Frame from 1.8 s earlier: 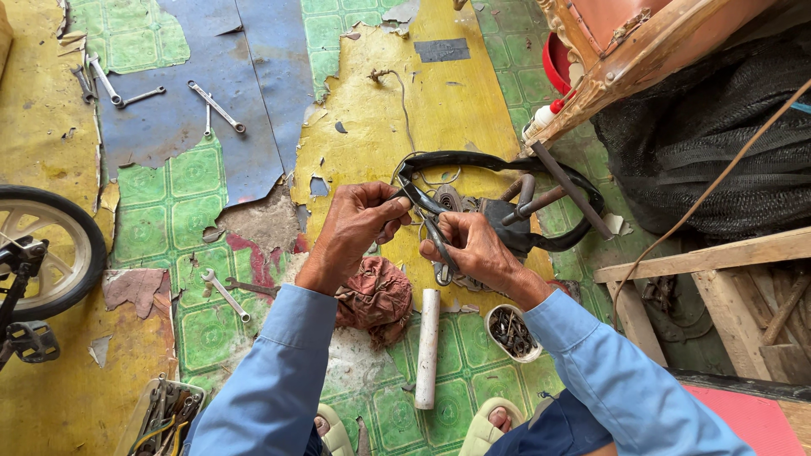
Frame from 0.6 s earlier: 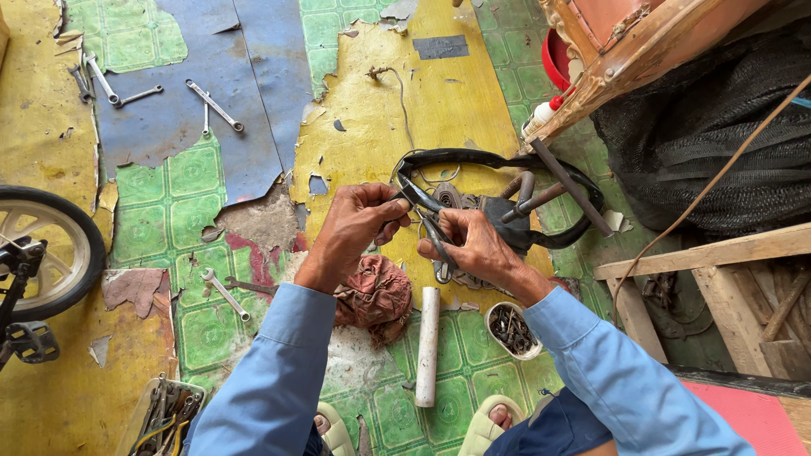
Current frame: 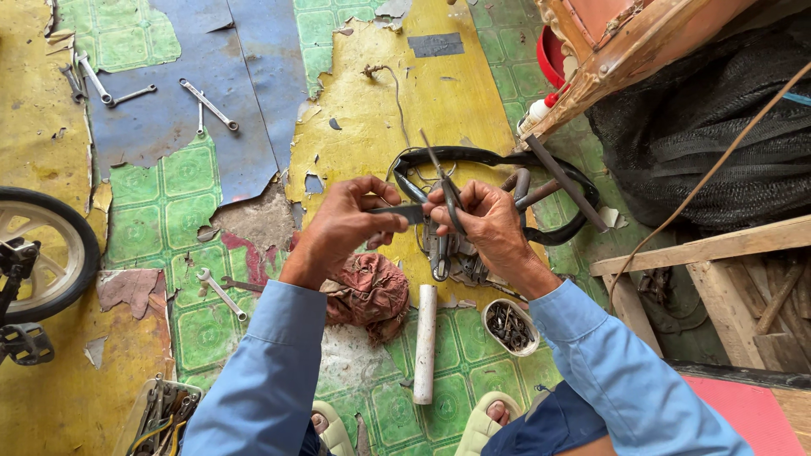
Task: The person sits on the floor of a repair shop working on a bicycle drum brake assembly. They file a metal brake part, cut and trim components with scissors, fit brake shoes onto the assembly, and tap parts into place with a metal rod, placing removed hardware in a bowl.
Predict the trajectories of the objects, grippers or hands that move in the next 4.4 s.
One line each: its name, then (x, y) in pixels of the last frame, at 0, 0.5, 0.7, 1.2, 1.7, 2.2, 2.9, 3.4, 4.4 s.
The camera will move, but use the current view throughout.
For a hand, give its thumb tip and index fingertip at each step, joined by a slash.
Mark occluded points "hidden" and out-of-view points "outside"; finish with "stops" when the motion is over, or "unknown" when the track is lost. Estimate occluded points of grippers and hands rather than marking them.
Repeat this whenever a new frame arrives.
dark metal scissors: (447, 193) (453, 184) (448, 189) (433, 219) (426, 225) stops
black rubber strip: (400, 214) (416, 192) (415, 191) (379, 162) (385, 167) (388, 172) stops
left hand: (402, 222)/(398, 203) (411, 207)/(413, 206) (418, 208)/(422, 217) (380, 177)/(386, 189) (385, 182)/(389, 195) (386, 187)/(393, 199) (386, 187)/(394, 199) (390, 189)/(394, 201) (394, 193)/(397, 201)
right hand: (439, 212)/(460, 211) (446, 203)/(465, 207) (442, 206)/(464, 213) (427, 236)/(433, 243) (427, 238)/(439, 247) (426, 237)/(431, 249) (423, 238)/(427, 250) (420, 240)/(430, 252) (412, 241)/(442, 249)

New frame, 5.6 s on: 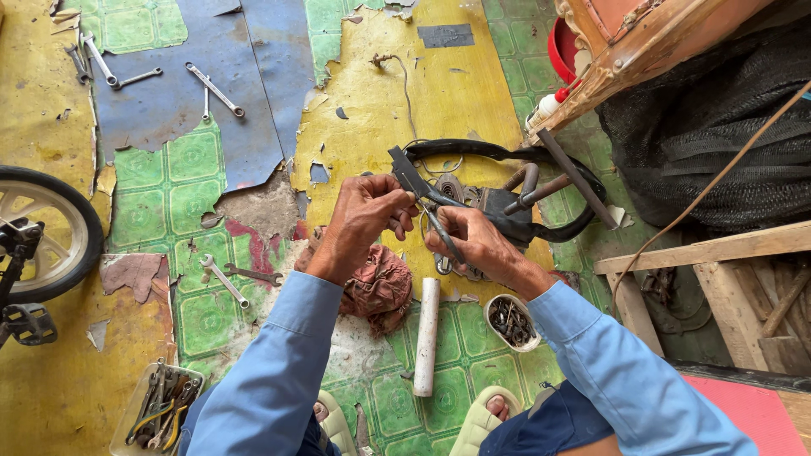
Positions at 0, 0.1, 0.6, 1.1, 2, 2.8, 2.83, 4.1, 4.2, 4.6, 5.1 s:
black rubber strip: (407, 171) (405, 169) (405, 170) (406, 170) (410, 176) (406, 172) (406, 172) (406, 170) (406, 170) (405, 171) (376, 151)
left hand: (409, 193)/(408, 205) (408, 192)/(407, 203) (407, 194)/(408, 203) (409, 196)/(412, 205) (409, 199)/(413, 209) (403, 193)/(408, 202) (403, 193)/(408, 203) (405, 191)/(406, 201) (406, 191)/(406, 203) (405, 193)/(408, 203) (384, 169)/(391, 179)
right hand: (427, 240)/(448, 242) (426, 238)/(455, 240) (427, 240)/(457, 241) (430, 239)/(459, 243) (430, 243)/(450, 248) (420, 242)/(452, 242) (422, 241)/(450, 244) (433, 236)/(431, 243) (428, 237)/(433, 243) (424, 241)/(452, 242) (426, 240)/(430, 237)

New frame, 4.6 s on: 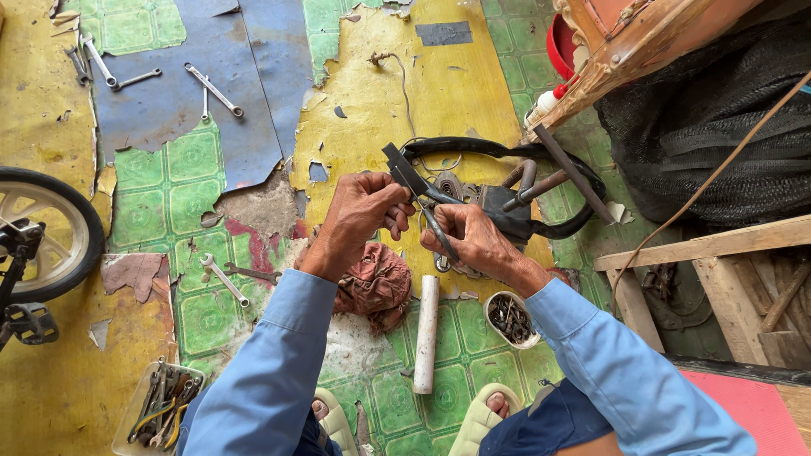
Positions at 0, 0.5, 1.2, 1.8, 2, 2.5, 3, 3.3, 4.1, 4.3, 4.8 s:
dark metal scissors: (430, 219) (424, 222) (483, 262) (520, 312) (490, 331) (489, 288) (616, 152) hidden hidden hidden hidden
black rubber strip: (403, 168) (374, 149) (413, 183) (480, 282) (488, 296) (486, 245) (514, 142) (517, 158) (536, 188) (505, 208) (488, 255)
left hand: (403, 190)/(406, 200) (382, 167)/(389, 177) (414, 202)/(417, 215) (477, 295)/(478, 302) (482, 307)/(484, 312) (486, 260)/(482, 271) (516, 176)/(522, 177) (518, 181)/(510, 194) (539, 212)/(533, 227) (509, 226)/(509, 237) (493, 267)/(495, 278)
right hand: (423, 238)/(451, 239) (425, 237)/(429, 234) (485, 275)/(497, 272) (504, 317)/(523, 324) (479, 341)/(492, 341) (493, 298)/(488, 288) (625, 178)/(626, 183) outside outside (558, 228)/(559, 202) (511, 277)/(509, 268)

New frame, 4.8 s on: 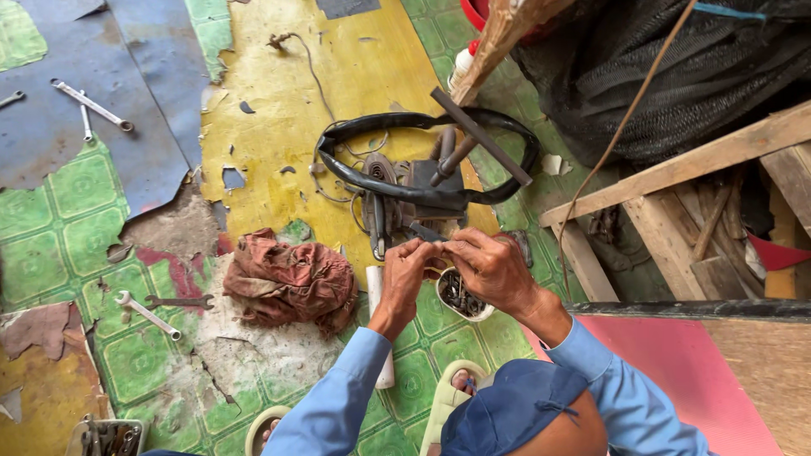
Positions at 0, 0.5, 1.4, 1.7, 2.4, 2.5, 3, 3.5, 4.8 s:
black rubber strip: (427, 234) (451, 270) hidden hidden hidden hidden hidden hidden hidden
tiny black rubber patch: hidden hidden (445, 266) (425, 249) (397, 228) (397, 228) (397, 227) (397, 228) (402, 235)
left hand: (436, 245)/(441, 256) (455, 270)/(455, 286) (436, 263)/(440, 266) (419, 247)/(423, 247) (389, 227)/(394, 229) (390, 226)/(395, 229) (387, 228)/(394, 221) (387, 230)/(391, 221) (393, 232)/(399, 226)
right hand: (452, 254)/(448, 245) (469, 288)/(471, 284) (459, 268)/(456, 261) (434, 249)/(428, 242) (401, 228)/(399, 208) (401, 229)/(398, 209) (401, 230)/(401, 213) (400, 231)/(398, 223) (402, 239)/(406, 232)

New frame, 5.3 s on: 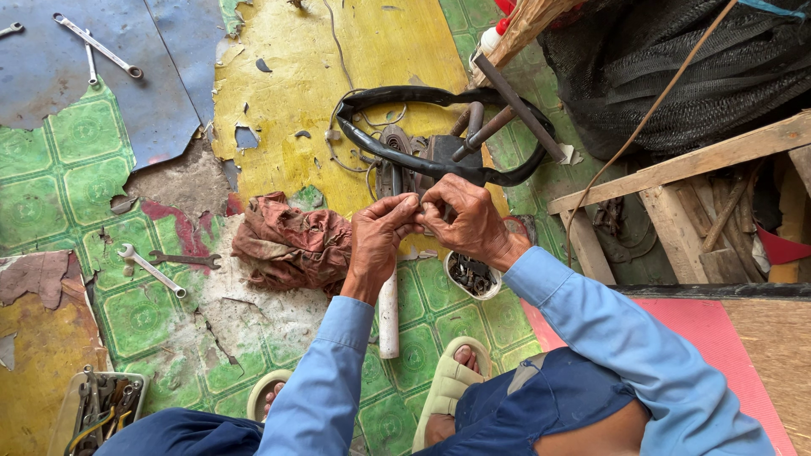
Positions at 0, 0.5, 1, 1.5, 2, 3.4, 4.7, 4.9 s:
right hand: (420, 210)/(430, 204) (421, 211)/(431, 206) (422, 211)/(428, 205) (421, 211)/(434, 207) (427, 207)/(428, 204) (435, 200)/(440, 204) (425, 209)/(426, 197) (430, 209)/(430, 198)

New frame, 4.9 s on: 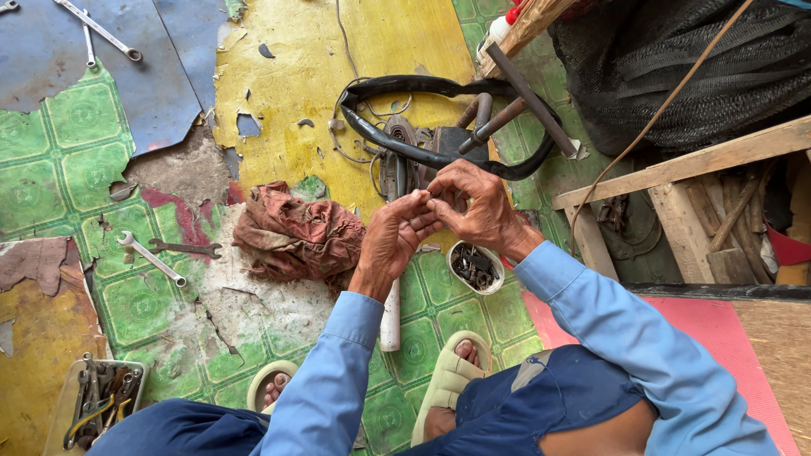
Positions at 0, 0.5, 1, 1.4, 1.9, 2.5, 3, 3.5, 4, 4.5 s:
tiny black rubber patch: (428, 196) (430, 205) (443, 224) (466, 217) (464, 181) (464, 176) hidden hidden hidden hidden
black bicycle inner tube: (444, 86) (444, 86) (444, 86) (444, 86) (449, 81) (448, 80) (446, 80) (445, 81) (443, 81) (368, 136)
left hand: (415, 197)/(426, 195) (418, 205)/(431, 203) (432, 223)/(439, 225) (437, 227)/(436, 224) (437, 183)/(444, 165) (446, 183)/(448, 167) (447, 182)/(448, 169) (450, 182)/(450, 170) (448, 181)/(449, 163) (443, 172)/(448, 157)
right hand: (434, 202)/(435, 191) (435, 208)/(435, 198) (447, 226)/(449, 218) (469, 217)/(474, 211) (467, 185)/(472, 175) (467, 181)/(472, 171) stops

